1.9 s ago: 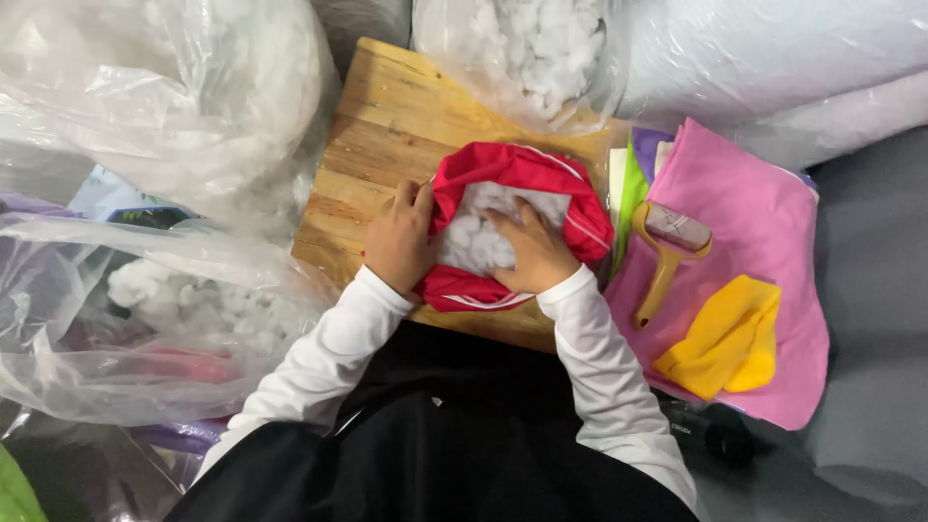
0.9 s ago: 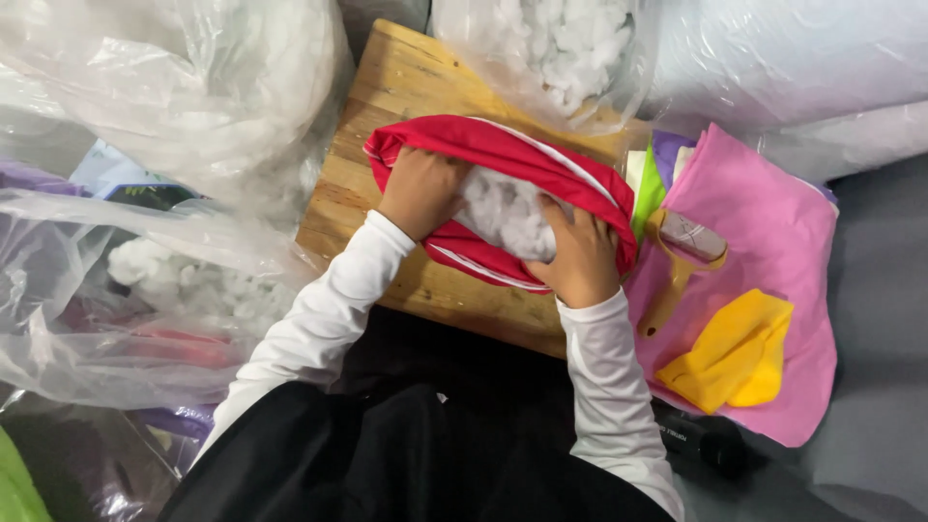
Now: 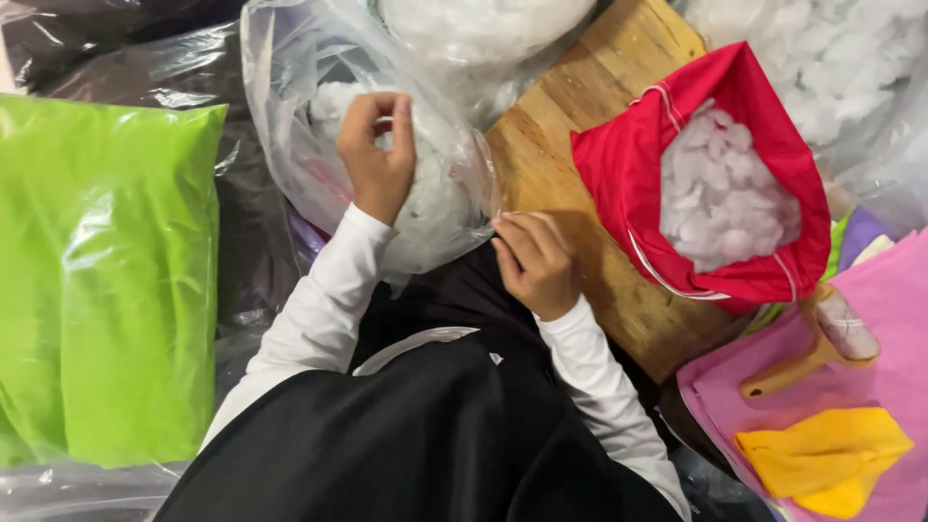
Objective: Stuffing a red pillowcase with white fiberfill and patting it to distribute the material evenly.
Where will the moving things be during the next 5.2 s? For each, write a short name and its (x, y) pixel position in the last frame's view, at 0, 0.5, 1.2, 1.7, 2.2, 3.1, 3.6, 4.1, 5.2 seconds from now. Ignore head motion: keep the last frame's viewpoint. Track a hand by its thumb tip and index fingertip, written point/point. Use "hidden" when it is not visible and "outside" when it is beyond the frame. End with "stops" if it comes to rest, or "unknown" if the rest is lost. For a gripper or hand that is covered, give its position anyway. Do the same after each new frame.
red pillowcase: (708, 181) (708, 181) (708, 181) (708, 181) (708, 181) (717, 201) (797, 175) stops
clear plastic bag with a little fiberfill: (374, 145) (421, 162) (418, 157) (413, 122) stops
handful of white fiberfill: hidden (389, 153) (435, 154) (588, 172) (747, 165) (708, 192) (779, 192) (733, 162) (754, 167)
left hand: (401, 101)/(406, 111) (445, 178)/(419, 123) (421, 168)/(423, 132) (590, 187)/(574, 170) (729, 168)/(733, 145) (672, 163)/(685, 140) (775, 189)/(785, 168) (703, 107)/(699, 92) (767, 134)/(773, 118)
right hand: (497, 235)/(495, 222) (482, 205)/(488, 171) (456, 216)/(488, 152) (531, 232)/(597, 170) (831, 262)/(849, 253) (764, 239)/(791, 208) (749, 208)/(768, 203) (797, 227)/(824, 189) (750, 248)/(791, 219)

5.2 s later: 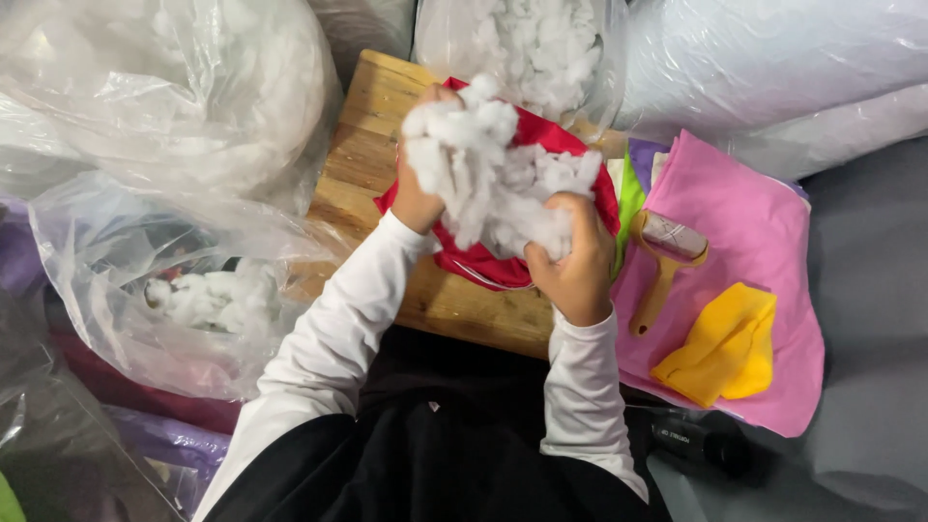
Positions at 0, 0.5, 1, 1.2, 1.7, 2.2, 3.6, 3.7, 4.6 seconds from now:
red pillowcase: (500, 191) (497, 196) (500, 190) (512, 204) (505, 186) (503, 184) (513, 197) (518, 185) (549, 178)
left hand: (490, 147)/(484, 134) (459, 186)/(480, 144) (485, 243)/(492, 204) (473, 218)/(471, 194) (476, 203)/(478, 184) (500, 227)/(526, 168) (471, 199)/(471, 182) (488, 191)/(481, 177) (402, 120)/(443, 124)
right hand: (538, 239)/(546, 204) (494, 265)/(496, 212) (527, 234)/(526, 196) (591, 187)/(593, 165) (527, 209)/(522, 200) (524, 199)/(520, 170) (537, 208)/(536, 193) (577, 207)/(574, 181) (695, 236)/(679, 191)

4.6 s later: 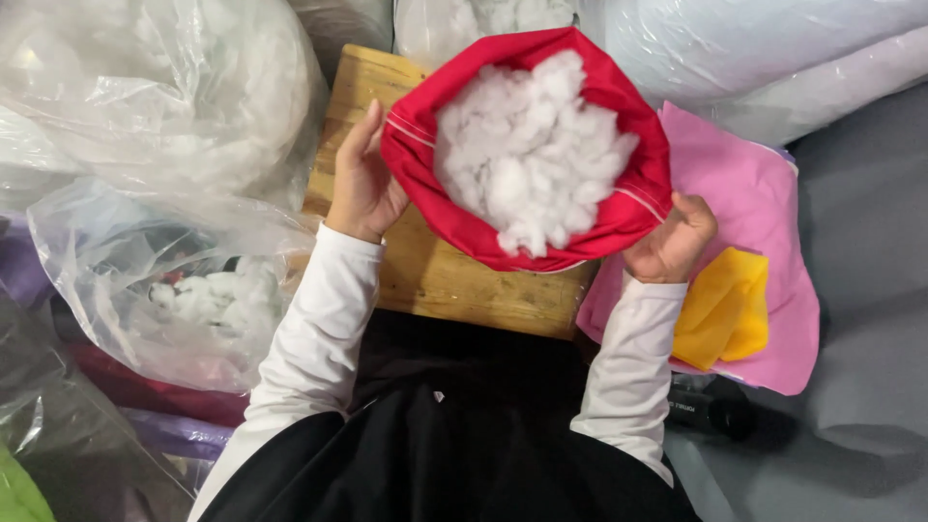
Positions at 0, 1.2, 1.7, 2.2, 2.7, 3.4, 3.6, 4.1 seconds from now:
red pillowcase: (526, 149) (535, 184) (518, 180) (502, 185) (519, 177) (500, 184) (493, 180) (493, 180)
clear plastic bag with a little fiberfill: (177, 284) (177, 284) (177, 284) (177, 284) (177, 284) (177, 284) (177, 284) (217, 281)
left hand: (379, 103)/(419, 104) (449, 168)/(409, 103) (522, 197)/(540, 165) (429, 163)/(423, 160) (477, 213)/(489, 161) (445, 213)/(458, 177) (441, 232)/(450, 207) (207, 232)/(212, 216)
right hand: (676, 199)/(657, 155) (683, 187)/(715, 177) (531, 246)/(524, 207) (556, 227)/(558, 204) (522, 217)/(513, 189) (470, 222)/(467, 188) (465, 231)/(464, 204) (291, 277)/(255, 281)

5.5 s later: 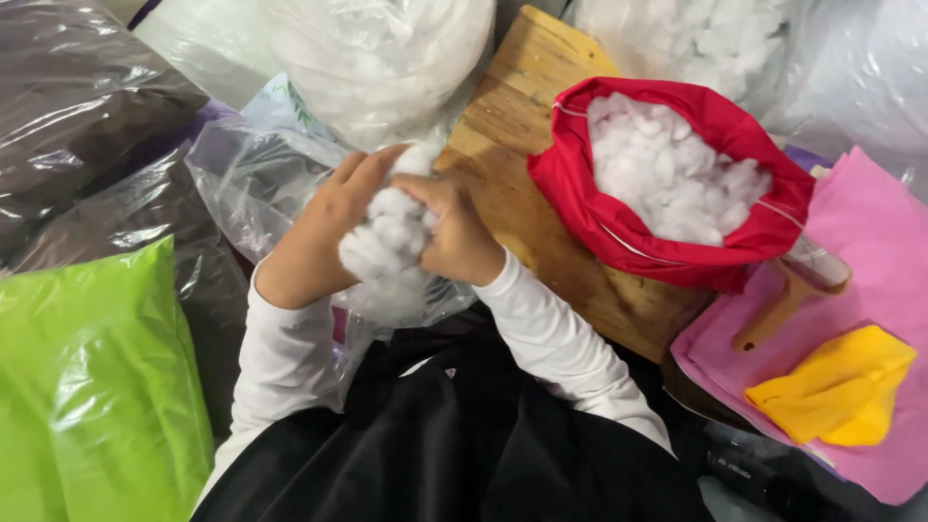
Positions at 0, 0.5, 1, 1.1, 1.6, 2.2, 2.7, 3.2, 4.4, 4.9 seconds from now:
red pillowcase: (671, 183) (671, 183) (671, 183) (649, 189) (698, 179) (698, 179) (698, 179) (698, 179) (698, 179) (728, 168)
handful of white fiberfill: (392, 229) (755, 173) (701, 180) (679, 182) (702, 179) (692, 153) (665, 91) (677, 105) (696, 160) hidden
left hand: (424, 240)/(414, 141) (756, 193)/(804, 126) (675, 207)/(726, 126) (651, 194)/(671, 153) (694, 200)/(698, 150) (692, 156)/(669, 145) (719, 129)/(704, 112) (720, 110)/(712, 89) (576, 109)/(553, 67) (569, 78)/(588, 89)
right hand: (371, 244)/(382, 215) (755, 182)/(774, 163) (668, 213)/(710, 142) (678, 213)/(682, 188) (660, 224)/(701, 157) (725, 180)/(782, 154) (758, 181)/(799, 137) (811, 183)/(828, 172) (875, 187)/(871, 178) (916, 225)/(904, 206)

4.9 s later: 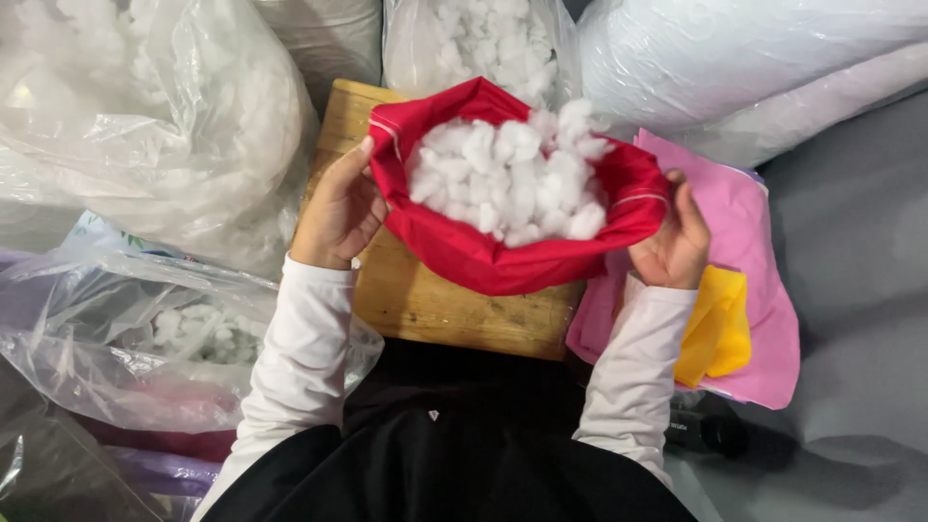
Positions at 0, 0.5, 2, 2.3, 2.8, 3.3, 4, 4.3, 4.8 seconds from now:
red pillowcase: (515, 186) (521, 190) (504, 249) (489, 244) (496, 240) (496, 248) (497, 244) (489, 241) (488, 240)
left hand: (369, 141)/(392, 147) (402, 168)/(421, 138) (438, 243)/(436, 221) (452, 233)/(461, 231) (483, 264)/(465, 227) (464, 243)/(452, 222) (468, 284)/(483, 232) (496, 307)/(528, 253) (498, 291)/(495, 254)
right hand: (686, 185)/(673, 173) (652, 186)/(651, 168) (511, 309)/(498, 253) (533, 280)/(532, 264) (538, 259)/(550, 253) (507, 268)/(507, 256) (583, 267)/(582, 257) (512, 301)/(504, 281) (517, 284)/(509, 250)

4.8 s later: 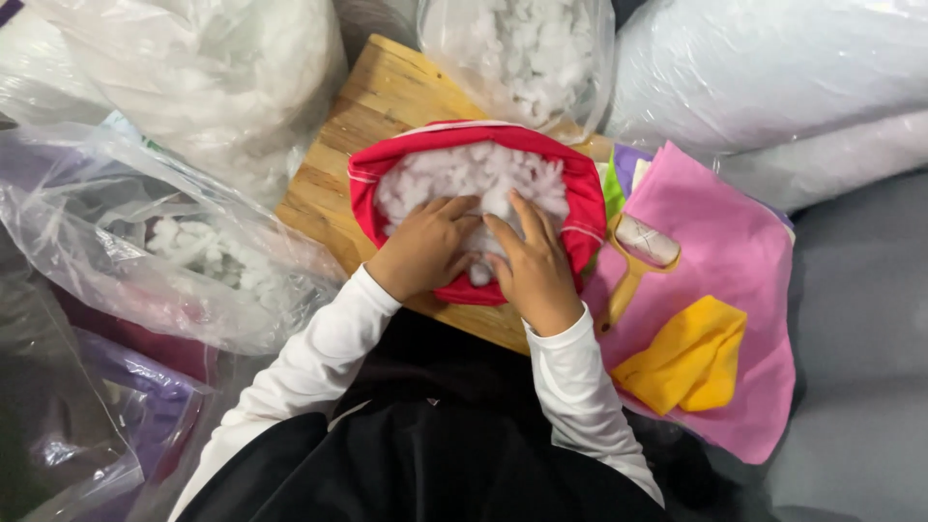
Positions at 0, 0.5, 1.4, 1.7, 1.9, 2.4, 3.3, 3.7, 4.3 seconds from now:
red pillowcase: (477, 210) (488, 198) stops
clear plastic bag with a little fiberfill: (167, 244) (167, 244) (171, 255) (160, 276) (152, 262) (180, 260) (128, 248) stops
handful of white fiberfill: hidden hidden hidden hidden hidden (232, 261) (461, 148) (433, 140) (460, 166)
left hand: (473, 261)/(478, 224) (479, 222)/(480, 201) (166, 312)/(148, 291) (160, 368)/(112, 263) (136, 301)/(61, 198) (153, 272)/(120, 207) (487, 146)/(472, 113) (445, 148)/(431, 115) (470, 168)/(481, 121)
right hand: (491, 256)/(488, 218) (489, 220)/(495, 200) (235, 280)/(208, 236) (238, 302)/(196, 250) (264, 298)/(234, 267) (245, 293)/(232, 275) (516, 180)/(492, 162) (499, 199)/(556, 106) (475, 214)/(515, 148)

